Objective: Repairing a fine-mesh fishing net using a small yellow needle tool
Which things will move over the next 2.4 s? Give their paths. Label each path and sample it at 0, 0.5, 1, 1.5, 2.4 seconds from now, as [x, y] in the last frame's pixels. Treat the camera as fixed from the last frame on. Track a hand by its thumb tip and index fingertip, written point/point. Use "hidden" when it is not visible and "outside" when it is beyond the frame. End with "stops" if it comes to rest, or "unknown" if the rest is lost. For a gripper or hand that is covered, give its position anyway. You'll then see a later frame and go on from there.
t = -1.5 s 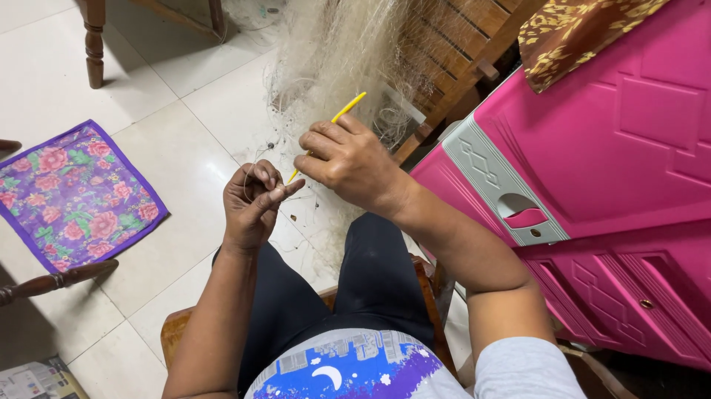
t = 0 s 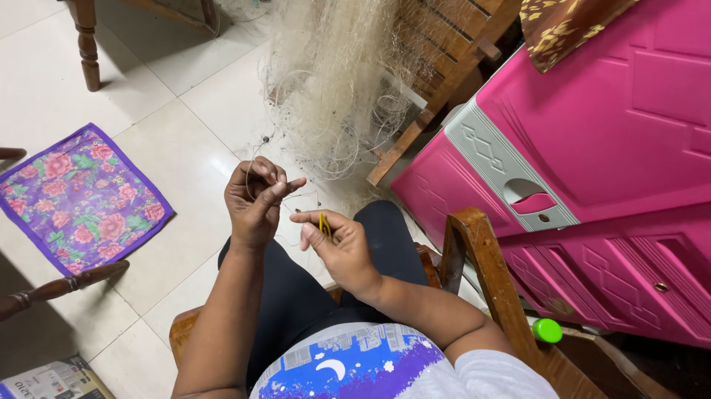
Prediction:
yellow netting needle: [324, 225] [329, 242] [320, 256] [324, 251] [315, 200]
left hand: [282, 183]/[266, 176] [267, 183]/[261, 176] [273, 181]/[264, 179] [256, 186]/[250, 180] [301, 209]/[280, 193]
right hand: [303, 225]/[294, 216] [311, 241]/[299, 235] [302, 249]/[291, 249] [309, 247]/[297, 244] [320, 199]/[312, 202]

